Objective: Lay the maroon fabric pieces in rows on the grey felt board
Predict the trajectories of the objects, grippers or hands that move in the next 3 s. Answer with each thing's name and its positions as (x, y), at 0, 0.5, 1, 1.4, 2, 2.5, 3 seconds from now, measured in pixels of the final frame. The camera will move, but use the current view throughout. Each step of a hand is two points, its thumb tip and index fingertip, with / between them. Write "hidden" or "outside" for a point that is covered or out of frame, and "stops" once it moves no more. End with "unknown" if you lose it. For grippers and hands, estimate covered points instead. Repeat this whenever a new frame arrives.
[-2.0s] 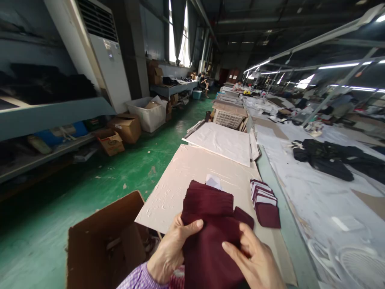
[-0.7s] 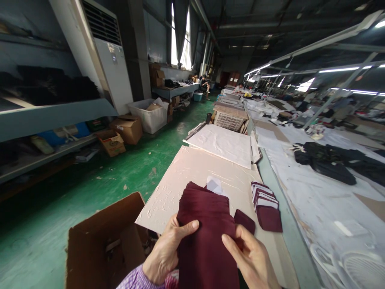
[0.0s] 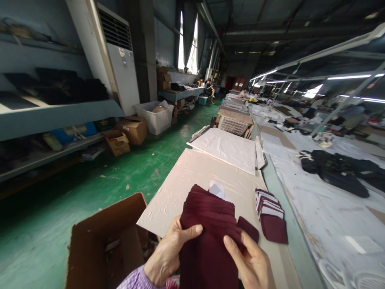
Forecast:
first stack of maroon fabric pieces: (209, 239) (211, 242) (209, 244) (211, 246) (210, 244) (209, 244) (204, 229)
left hand: (205, 229)/(203, 222) (204, 230)/(204, 222) (205, 231)/(204, 224) (207, 238)/(208, 228) (206, 233)/(206, 223) (212, 239)/(216, 231) (201, 218)/(200, 215)
right hand: (224, 237)/(225, 241) (226, 237)/(229, 247) (224, 240)/(227, 244) (230, 238)/(232, 218) (224, 236)/(225, 239) (216, 229)/(219, 219) (220, 228)/(223, 229)

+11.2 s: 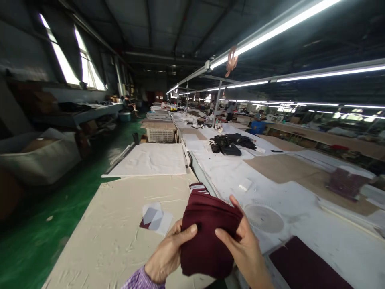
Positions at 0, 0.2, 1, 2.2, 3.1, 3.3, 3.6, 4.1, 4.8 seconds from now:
second stack of maroon fabric pieces: (208, 235) (203, 235) (196, 241) (190, 230) (194, 237) (191, 236) (191, 240) (190, 237) (194, 236)
left hand: (197, 227)/(200, 219) (188, 218)/(194, 212) (175, 222)/(181, 210) (167, 210)/(172, 210) (173, 219)/(174, 213) (173, 220)/(175, 215) (172, 224)/(175, 217) (170, 224)/(173, 220) (170, 224)/(171, 216)
right hand: (219, 224)/(233, 197) (211, 221)/(223, 197) (201, 224)/(198, 212) unknown

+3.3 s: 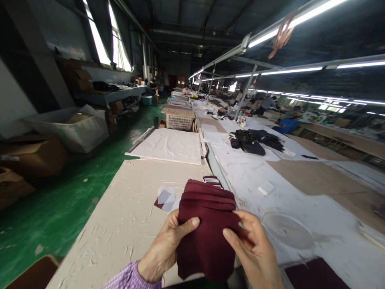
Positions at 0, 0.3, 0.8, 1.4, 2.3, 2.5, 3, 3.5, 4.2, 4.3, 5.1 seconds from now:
left hand: (201, 220)/(203, 214) (201, 225)/(203, 217) (198, 224)/(201, 219) (198, 224)/(199, 215) (185, 202)/(198, 198) (185, 201)/(197, 198) (183, 199)/(197, 198) (185, 199)/(199, 198) (180, 199)/(197, 197) (183, 203)/(197, 199) (200, 224)/(204, 210)
right hand: (228, 226)/(231, 218) (229, 227)/(228, 213) (224, 234)/(221, 224) (217, 237)/(213, 243) (220, 237)/(218, 243) unknown

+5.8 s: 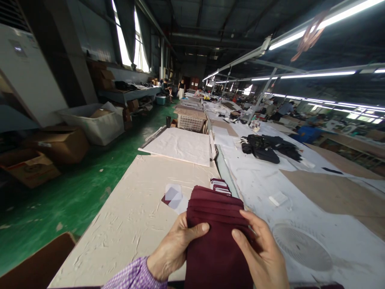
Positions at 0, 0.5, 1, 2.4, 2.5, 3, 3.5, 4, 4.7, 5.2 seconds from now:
second stack of maroon fabric pieces: (217, 238) (216, 239) (217, 241) (217, 232) (217, 231) (217, 228) (216, 227) (214, 232) (214, 228) (217, 237)
left hand: (211, 227)/(214, 212) (211, 228)/(213, 215) (212, 231)/(214, 221) (213, 223)/(216, 215) (211, 219)/(215, 215) (209, 217)/(214, 212) (210, 218)/(214, 212) (205, 220)/(209, 221) (205, 214)/(209, 217) (192, 193)/(208, 195)
right hand: (236, 229)/(241, 214) (234, 227)/(229, 218) (233, 228)/(235, 213) (235, 218)/(234, 220) (234, 217)/(234, 218) (231, 214)/(231, 209) (231, 212)/(230, 208) (234, 215)/(235, 203) (228, 224)/(224, 221) (231, 229)/(227, 226)

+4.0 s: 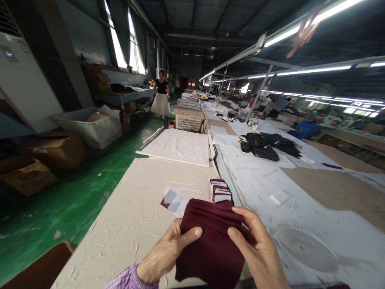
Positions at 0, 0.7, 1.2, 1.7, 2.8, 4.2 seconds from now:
second stack of maroon fabric pieces: (212, 242) (211, 239) (214, 250) (213, 254) (209, 251) (213, 245)
left hand: (201, 229)/(206, 229) (201, 224)/(206, 226) (186, 201)/(204, 202) (182, 202)/(203, 208) (199, 233)/(208, 224) (192, 214)/(208, 211)
right hand: (232, 223)/(233, 209) (226, 235)/(222, 229) (230, 240)/(226, 235) (228, 246)/(225, 234) (226, 245)/(225, 228) (222, 233)/(224, 226)

